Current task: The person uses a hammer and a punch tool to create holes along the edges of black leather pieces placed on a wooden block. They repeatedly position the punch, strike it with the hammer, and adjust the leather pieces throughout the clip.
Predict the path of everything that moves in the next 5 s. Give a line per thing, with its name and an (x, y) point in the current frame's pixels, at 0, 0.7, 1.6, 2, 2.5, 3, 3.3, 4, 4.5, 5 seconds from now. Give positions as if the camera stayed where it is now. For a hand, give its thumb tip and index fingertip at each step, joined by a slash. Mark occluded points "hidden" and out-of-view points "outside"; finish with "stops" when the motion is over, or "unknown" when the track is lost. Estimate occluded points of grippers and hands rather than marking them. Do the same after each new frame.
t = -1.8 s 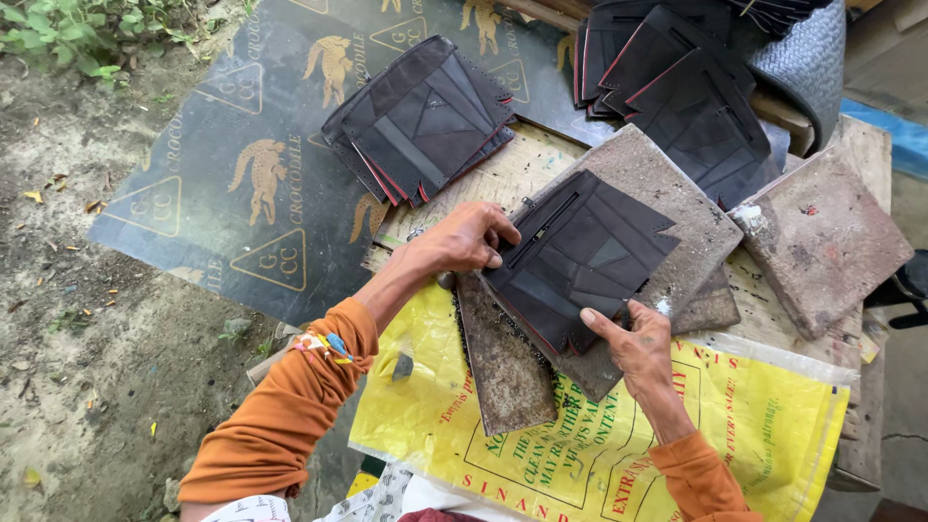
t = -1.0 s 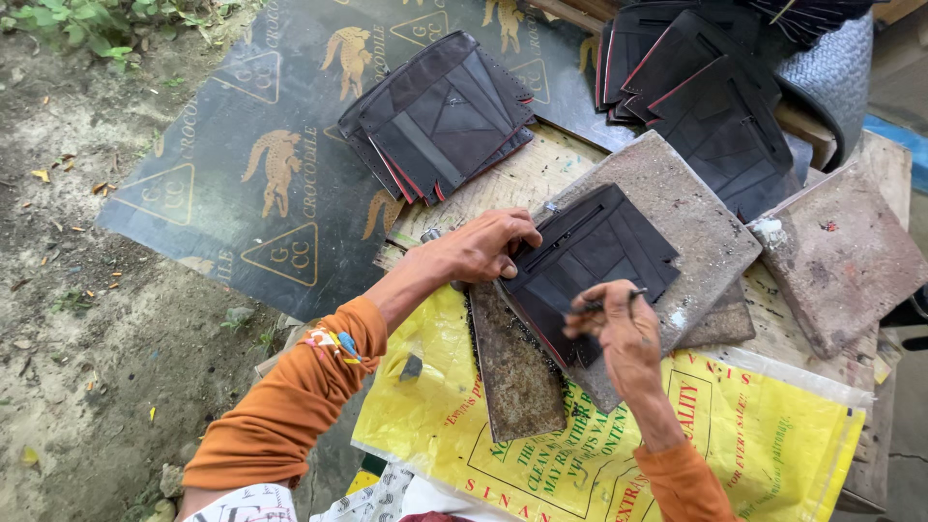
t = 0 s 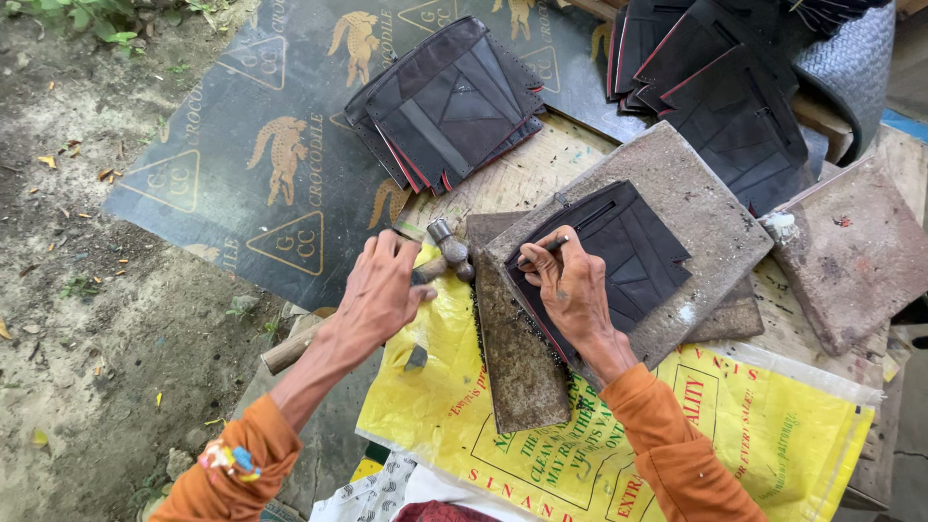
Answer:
ball-peen hammer with wooden handle: (362, 307) (427, 258) (483, 236) (466, 233) (475, 238) (518, 244) (515, 242) (469, 261) (501, 226) (496, 228)
slim dark metal punch: (542, 249) (530, 252) (528, 256) (539, 255) (538, 258) (541, 261) (538, 260) (553, 263) (658, 330) (575, 301)
left hand: (432, 289)/(419, 247) (454, 276)/(423, 268) (490, 264)/(460, 251) (477, 254)/(441, 249) (488, 257)/(449, 254) (532, 267)/(488, 256) (527, 257)/(491, 245) (476, 283)/(447, 273) (515, 264)/(495, 237) (516, 269)/(495, 232)
right hand: (528, 247)/(535, 253) (510, 252)/(524, 254) (512, 259)/(524, 259) (526, 253)/(530, 262) (522, 256)/(527, 265) (526, 261)/(531, 265) (520, 262)/(531, 267) (536, 257)/(543, 267) (669, 320)/(661, 322) (576, 294)/(568, 301)

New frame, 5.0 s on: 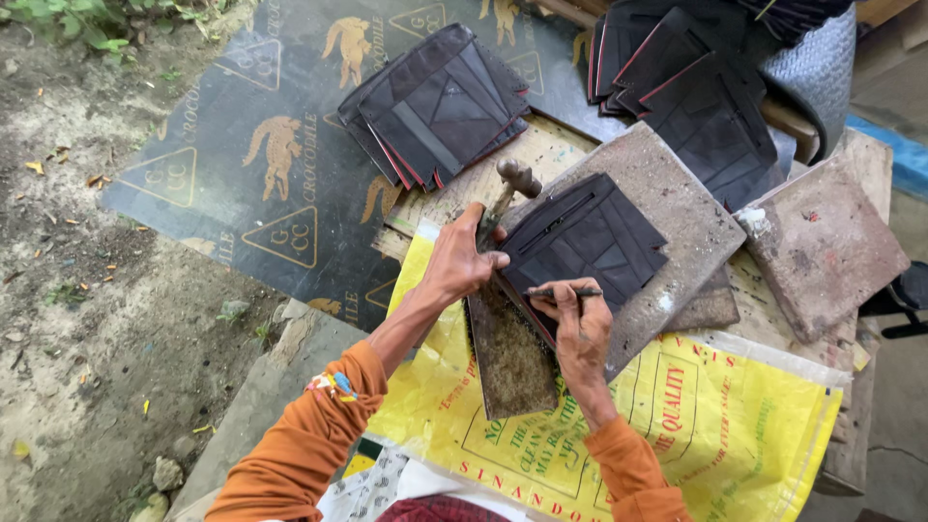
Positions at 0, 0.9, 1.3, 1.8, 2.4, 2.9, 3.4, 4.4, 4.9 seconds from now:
ball-peen hammer with wooden handle: (489, 222) (461, 221) (458, 242) (522, 232) (512, 237) (500, 242) (560, 179) (534, 224) (504, 258)
slim dark metal punch: (566, 293) (543, 266) (542, 266) (535, 260) (543, 264) (548, 261) (548, 264) (548, 270) (551, 274)
left hand: (508, 262)/(488, 228) (479, 242)/(458, 226) (483, 260)/(454, 248) (538, 245)/(502, 236) (509, 266)/(476, 253) (504, 267)/(470, 256) (583, 224)/(547, 213) (541, 250)/(508, 241) (509, 283)/(478, 263)
right hand: (566, 285)/(558, 293) (533, 258)/(532, 270) (522, 264)/(523, 272) (519, 259)/(526, 266) (528, 257)/(536, 267) (531, 261)/(537, 268) (536, 268)/(532, 266) (531, 268)/(536, 277) (533, 277)/(536, 273)

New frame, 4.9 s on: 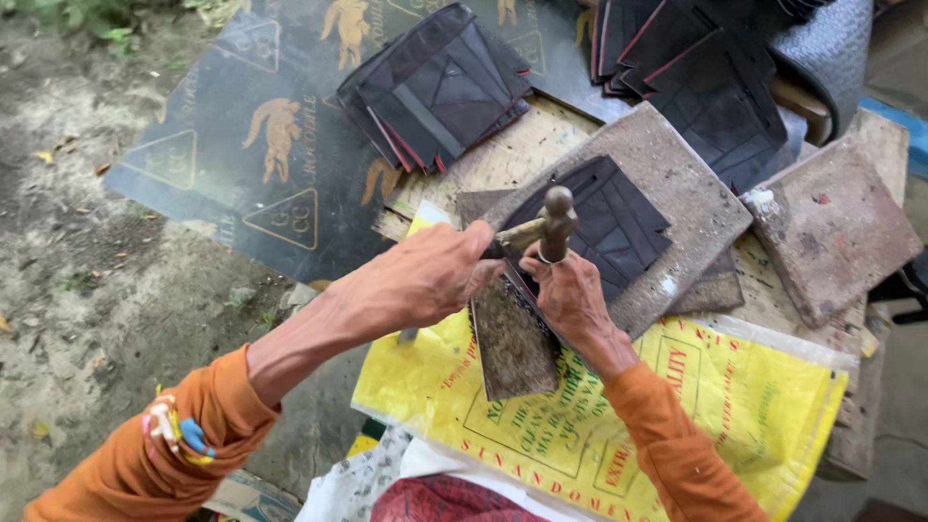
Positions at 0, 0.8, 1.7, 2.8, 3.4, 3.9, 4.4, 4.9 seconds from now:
ball-peen hammer with wooden handle: (502, 244) (492, 243) (377, 254) (357, 256) stops
slim dark metal punch: (551, 262) (555, 270) (600, 283) (626, 291) (625, 291) (635, 293) (578, 282) (576, 284)
left hand: (507, 269)/(476, 249) (494, 270)/(462, 256) (418, 244)/(400, 234) (522, 263)/(510, 215) (546, 281)/(511, 216) (542, 276)/(510, 219) (542, 276)/(509, 218) (537, 273)/(506, 211)
right hand: (533, 264)/(537, 261) (543, 264)/(546, 272) (607, 267)/(597, 277) (590, 288)/(597, 300) (588, 288)/(595, 300) (633, 277)/(607, 286) (571, 279)/(565, 286) (563, 280)/(565, 286)

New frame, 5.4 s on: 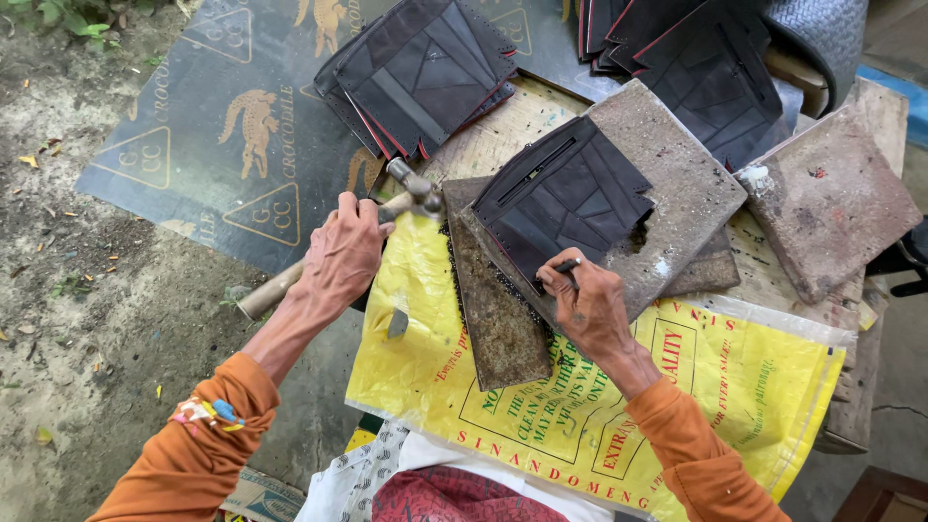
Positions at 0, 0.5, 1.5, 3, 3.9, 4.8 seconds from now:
ball-peen hammer with wooden handle: (339, 245) (519, 255) (477, 247) (524, 188) (463, 224) (464, 218)
slim dark metal punch: (560, 268) (551, 267) (565, 255) (547, 259) (553, 244) (554, 240)
left hand: (395, 222)/(370, 217) (516, 270)/(492, 264) (470, 268)/(448, 257) (529, 238)/(503, 214) (463, 245)/(438, 235) (461, 240)/(436, 231)
right hand: (544, 265)/(552, 271) (538, 269)/(549, 272) (550, 253)/(552, 259) (537, 262)/(544, 262) (544, 239)/(540, 250) (541, 243)/(540, 251)

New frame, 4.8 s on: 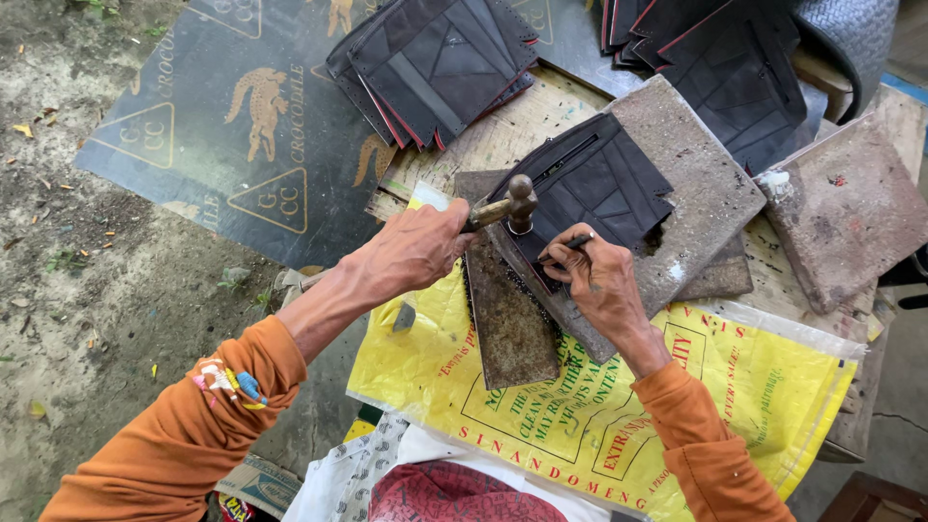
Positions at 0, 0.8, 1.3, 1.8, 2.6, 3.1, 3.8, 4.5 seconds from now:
ball-peen hammer with wooden handle: (477, 219) (478, 219) (477, 220) (477, 219) (474, 218) (463, 209) (523, 235) (491, 227)
left hand: (472, 240)/(446, 230) (472, 241)/(448, 228) (472, 240)/(447, 228) (471, 240)/(445, 230) (470, 241)/(446, 227) (472, 232)/(439, 226) (527, 249)/(493, 240) (493, 253)/(461, 240)
right hand: (554, 247)/(552, 255) (549, 238)/(547, 246) (542, 240)/(542, 245) (553, 241)/(548, 248) (545, 244)/(544, 249) (542, 241)/(544, 244) (543, 241)/(541, 240) (542, 240)/(551, 246)

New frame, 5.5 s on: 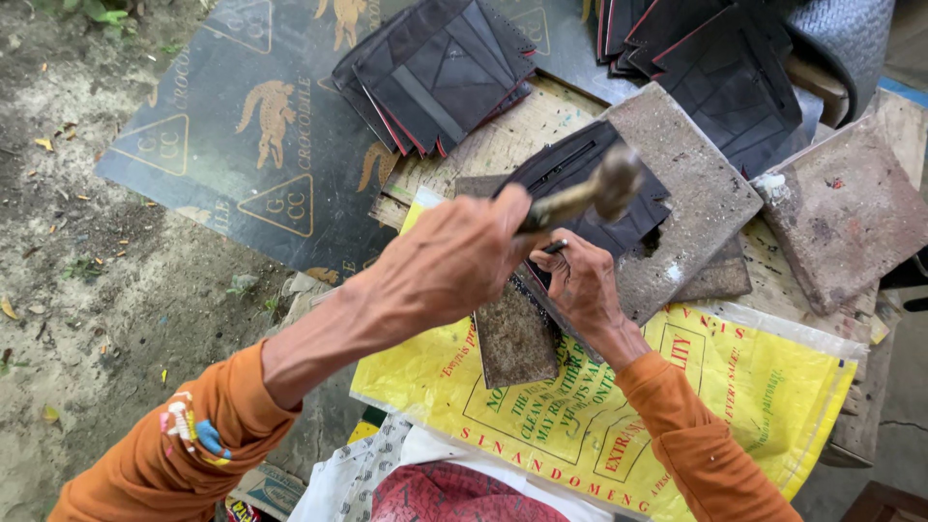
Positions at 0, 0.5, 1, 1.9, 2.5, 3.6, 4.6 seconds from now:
ball-peen hammer with wooden handle: (542, 212) (508, 237) (472, 236) (488, 234) (566, 133) (319, 255) (319, 255)
slim dark metal punch: (551, 248) (560, 249) (571, 253) (561, 256) (557, 250) (685, 194) (692, 331)
bunch of black patchwork leather pieces with zipper: (594, 218) (594, 218) (594, 218) (594, 218) (594, 218) (587, 212) (620, 262)
left hand: (542, 238)/(504, 232) (499, 274)/(466, 266) (467, 258)/(445, 247) (486, 251)/(463, 241) (568, 190)/(537, 192) (488, 261)/(482, 229) (550, 237)/(557, 220)
right hand: (544, 247)/(545, 251) (547, 247)/(552, 254) (561, 253)/(558, 259) (544, 252)/(550, 258) (548, 252)/(552, 253) (676, 176)/(684, 175) (704, 319)/(677, 326)

